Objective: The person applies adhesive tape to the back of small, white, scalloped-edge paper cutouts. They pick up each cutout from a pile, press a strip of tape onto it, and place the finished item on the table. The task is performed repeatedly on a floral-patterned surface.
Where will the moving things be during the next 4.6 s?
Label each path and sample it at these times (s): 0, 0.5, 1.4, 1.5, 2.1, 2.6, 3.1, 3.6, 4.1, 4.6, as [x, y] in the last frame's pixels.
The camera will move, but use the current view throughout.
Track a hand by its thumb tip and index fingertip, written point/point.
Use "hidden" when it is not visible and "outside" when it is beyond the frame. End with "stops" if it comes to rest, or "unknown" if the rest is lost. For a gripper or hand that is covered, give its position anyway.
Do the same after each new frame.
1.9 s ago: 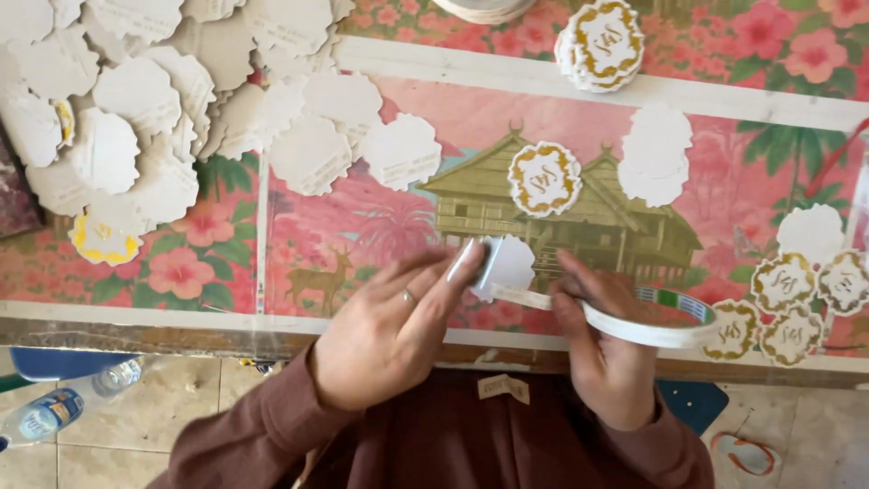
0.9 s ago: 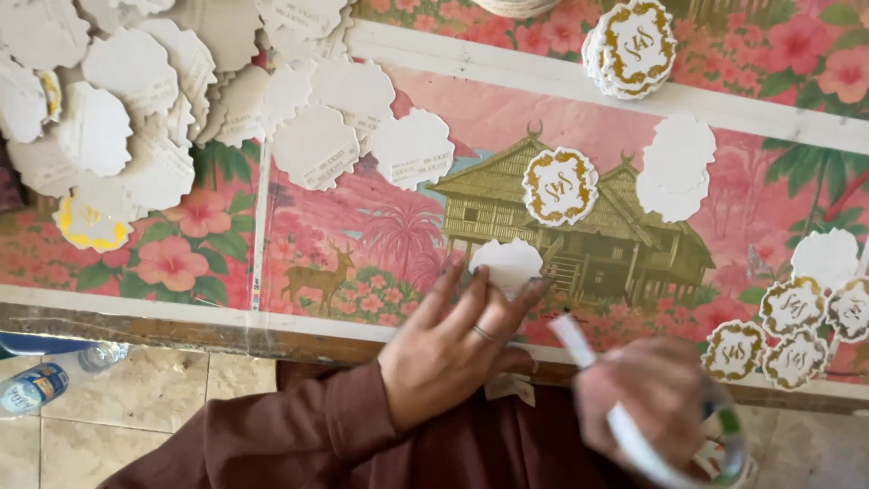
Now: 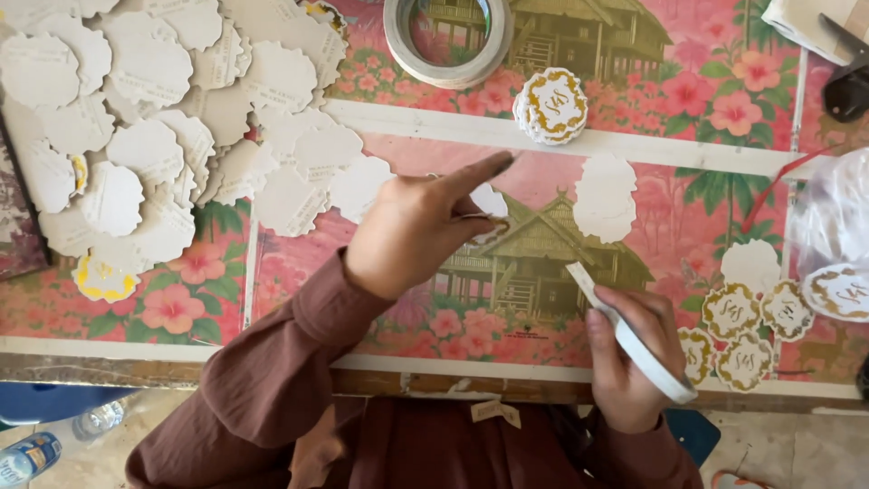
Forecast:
thin white tape roll: [652, 359] [655, 345] [612, 342] [597, 340] [610, 371] [645, 393] [652, 382] [637, 328] [600, 323] [676, 250]
small metal blade: [508, 159] [476, 295] [461, 309] [456, 311] [483, 311] [405, 196] [541, 188] [478, 127] [466, 176] [603, 248]
white and gold scalloped cutout: [486, 202] [475, 190] [475, 190] [475, 190] [475, 190] [475, 190] [488, 188] [526, 240] [505, 271] [542, 305]
white and gold scalloped cutout: [482, 225] [451, 328] [461, 288] [461, 288] [476, 290] [403, 222] [391, 223] stops
left hand: [499, 228]/[507, 155] [419, 338]/[465, 285] [425, 337]/[451, 300] [415, 337]/[448, 299] [486, 366]/[475, 308] [380, 225]/[394, 188] [486, 208]/[539, 177] [491, 242]/[475, 122] [474, 271]/[461, 171] [557, 305]/[595, 240]
right hand: [595, 310]/[603, 289] [594, 308]/[599, 283] [540, 323]/[543, 282] [525, 318]/[529, 277] [545, 320]/[554, 296] [597, 348]/[613, 325] [597, 329]/[602, 305] [583, 283]/[571, 259] [537, 284]/[542, 278] [585, 220]/[629, 171]

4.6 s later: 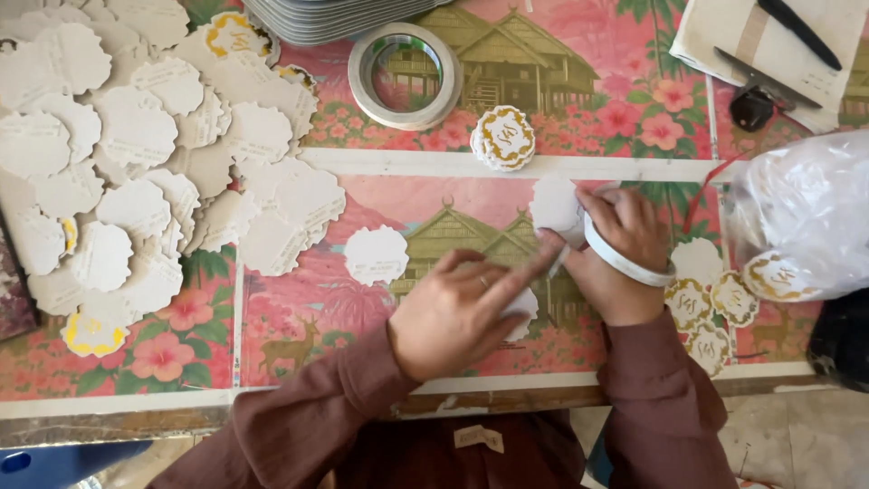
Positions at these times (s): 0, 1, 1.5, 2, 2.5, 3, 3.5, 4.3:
thin white tape roll: [629, 253] [580, 345] [566, 371] [629, 365] [564, 386] [599, 383] [565, 429] [671, 349]
small metal blade: [558, 255] [468, 162] [448, 218] [461, 285] [459, 331] [476, 339] [478, 322] [467, 260]
white and gold scalloped cutout: [513, 312] [508, 307] [497, 304] [459, 325] [456, 319] [466, 318] [466, 315] [370, 245]
white and gold scalloped cutout: [563, 225] [503, 238] [555, 274] [555, 274] [555, 274] [555, 274] [555, 274] [577, 289]
left hand: [527, 312]/[548, 248] [479, 240]/[466, 160] [491, 296]/[451, 208] [442, 333]/[450, 278] [429, 360]/[450, 323] [451, 374]/[470, 338] [459, 370]/[475, 322] [460, 309]/[456, 253]
right hand: [547, 234]/[579, 188] [495, 319]/[521, 281] [493, 311]/[510, 299] [574, 320]/[583, 291] [500, 342]/[492, 315] [531, 343]/[542, 315] [489, 412]/[487, 395] [615, 289]/[614, 291]

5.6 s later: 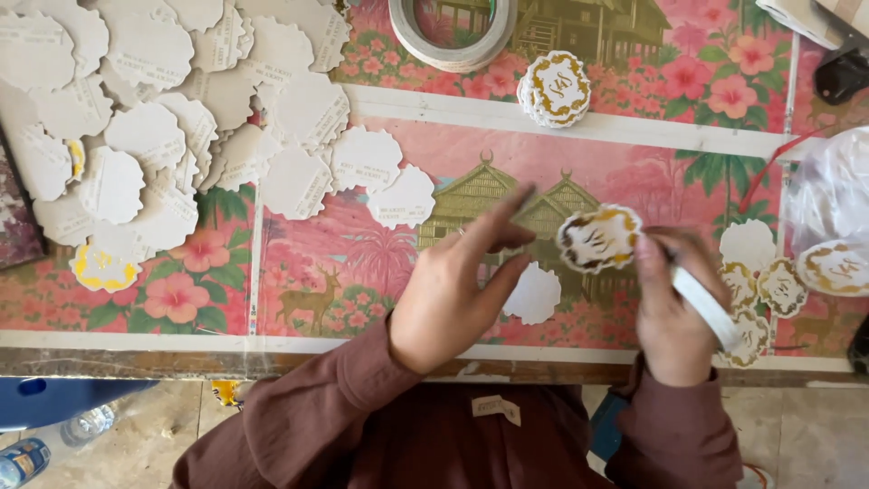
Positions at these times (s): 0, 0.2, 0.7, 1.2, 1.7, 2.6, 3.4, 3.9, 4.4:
thin white tape roll: [703, 307] [659, 316] [690, 355] [614, 341] [622, 342] [622, 321] [669, 364] [654, 326] [671, 209]
small metal blade: [525, 194] [531, 178] [566, 253] [490, 218] [502, 273] [509, 297] [523, 289] [391, 151] [416, 183]
white and gold scalloped cutout: [531, 292] [531, 292] [609, 246] [605, 248] [605, 248] [605, 248] [605, 248] [607, 245] hidden
white and gold scalloped cutout: [600, 238] [556, 254] [529, 333] [497, 292] [422, 270] [461, 250] [466, 275] [422, 235] [372, 185]
left hand: [525, 260]/[524, 187] [535, 260]/[527, 177] [518, 310]/[557, 247] [486, 295]/[489, 211] [461, 310]/[490, 267] [474, 318]/[507, 292] [479, 320]/[520, 280] [403, 237]/[385, 150] [402, 220]/[411, 171]
right hand: [642, 244]/[636, 244] [591, 256]/[586, 256] [626, 288]/[606, 283] [554, 296]/[560, 276] [554, 307]/[554, 272] [544, 277]/[550, 260] [617, 304]/[626, 289] [586, 266]/[599, 257] [600, 152]/[613, 139]

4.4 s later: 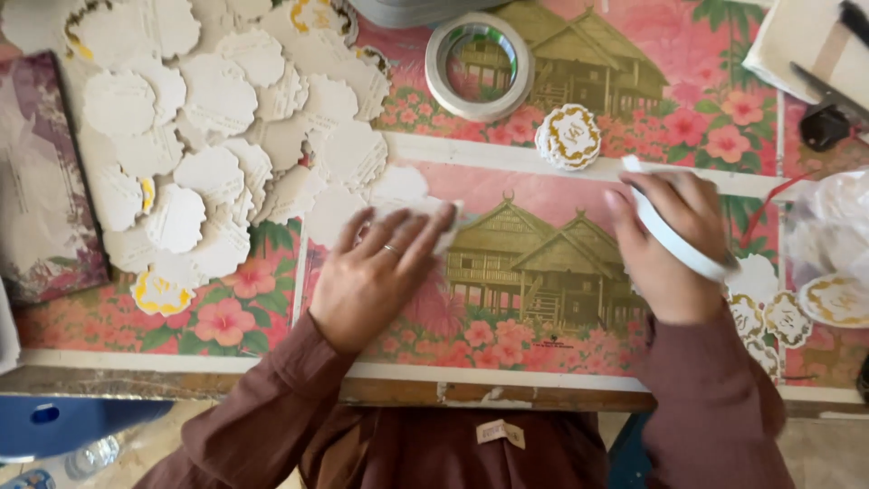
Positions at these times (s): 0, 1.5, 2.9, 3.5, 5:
thin white tape roll: [679, 242] [677, 347] [647, 430] [709, 345] [673, 355]
small metal blade: [451, 217] [522, 332] [521, 317] [602, 69] [572, 333]
white and gold scalloped cutout: hidden [480, 307] [484, 307] [418, 147] [418, 147]
left hand: [436, 250]/[448, 207] [466, 334]/[515, 321] [513, 363]/[521, 311] [579, 158]/[607, 61] [498, 319]/[569, 327]
right hand: [613, 191]/[624, 180] [616, 298]/[617, 277] [540, 412]/[560, 416] [670, 291]/[671, 280] [621, 305]/[633, 275]

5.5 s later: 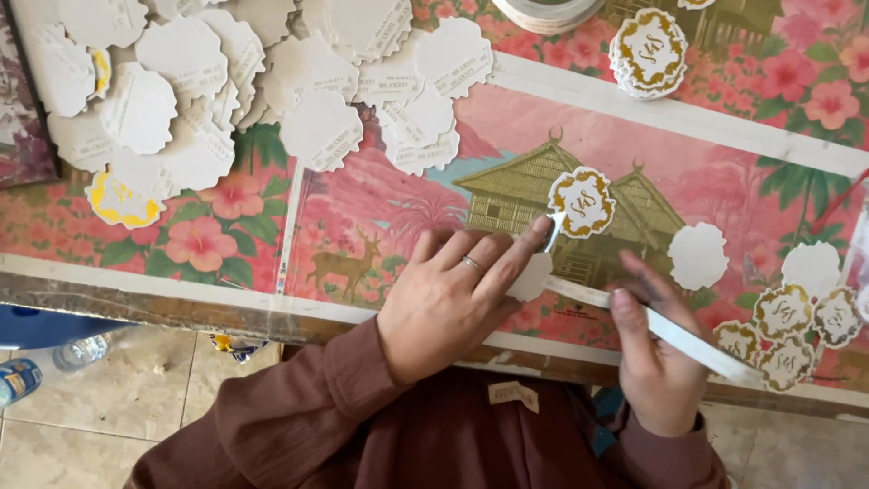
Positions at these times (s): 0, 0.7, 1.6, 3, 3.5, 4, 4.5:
thin white tape roll: [699, 346] [640, 344] [685, 363] [633, 312] [670, 329] [653, 322] [673, 313]
small metal blade: [553, 231] [536, 297] [470, 111] [556, 247] [556, 260] [559, 288] [571, 281]
white and gold scalloped cutout: [523, 272] [516, 269] [424, 133] [417, 120] stops
white and gold scalloped cutout: [581, 202] [581, 202] [581, 202] [540, 268] [528, 261] [533, 258] [539, 256]
left hand: [524, 297]/[543, 224] [481, 316]/[530, 293] [447, 160]/[465, 103] [511, 277]/[546, 237] [500, 277]/[548, 248] [517, 292]/[551, 274] [535, 303]/[570, 276]
right hand: [618, 299]/[628, 261] [556, 288]/[575, 249] [630, 298]/[642, 277] [562, 249]/[574, 246] [589, 291]/[585, 251] [573, 276]/[564, 241] [586, 262]/[613, 233]

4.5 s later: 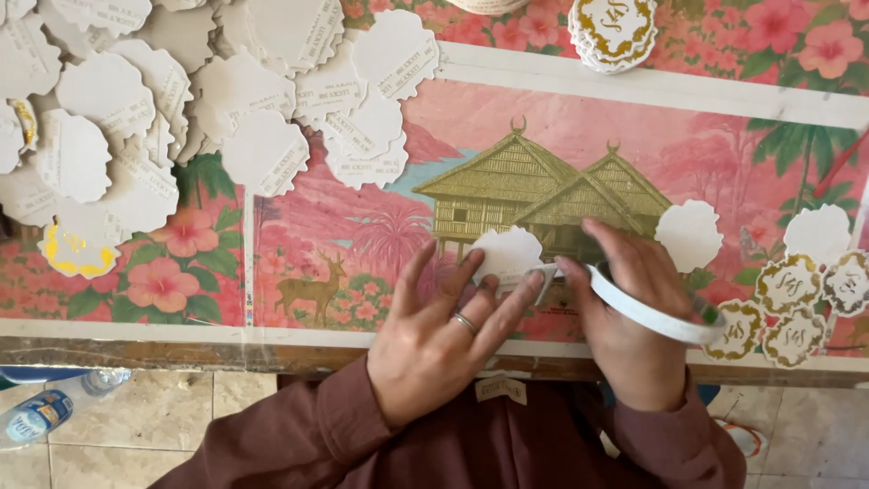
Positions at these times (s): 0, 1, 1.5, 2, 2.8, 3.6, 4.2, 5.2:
thin white tape roll: [657, 307] [691, 381] [691, 375] [704, 318] [640, 299] [623, 331] [642, 335] [661, 364]
small metal blade: [542, 284] [590, 35] outside [626, 178] [468, 184] [480, 265] [506, 280] [545, 214]
white and gold scalloped cutout: [506, 259] hidden hidden [362, 172] stops
white and gold scalloped cutout: hidden [646, 1] [633, 23] [617, 332] [513, 272] [487, 254] [490, 252] [491, 263]
left hand: [506, 310]/[539, 280] [514, 51]/[595, 15] [576, 22]/outside [587, 303]/[612, 185] [477, 258]/[474, 174] [445, 297]/[472, 255] [476, 321]/[505, 275] [488, 292]/[543, 205]
right hand: [561, 258]/[587, 224] [627, 321]/[639, 295] [617, 316]/[628, 294] [613, 312]/[609, 261] [538, 267]/[548, 248] [536, 283]/[533, 242] [560, 279]/[570, 251] [594, 292]/[597, 275]

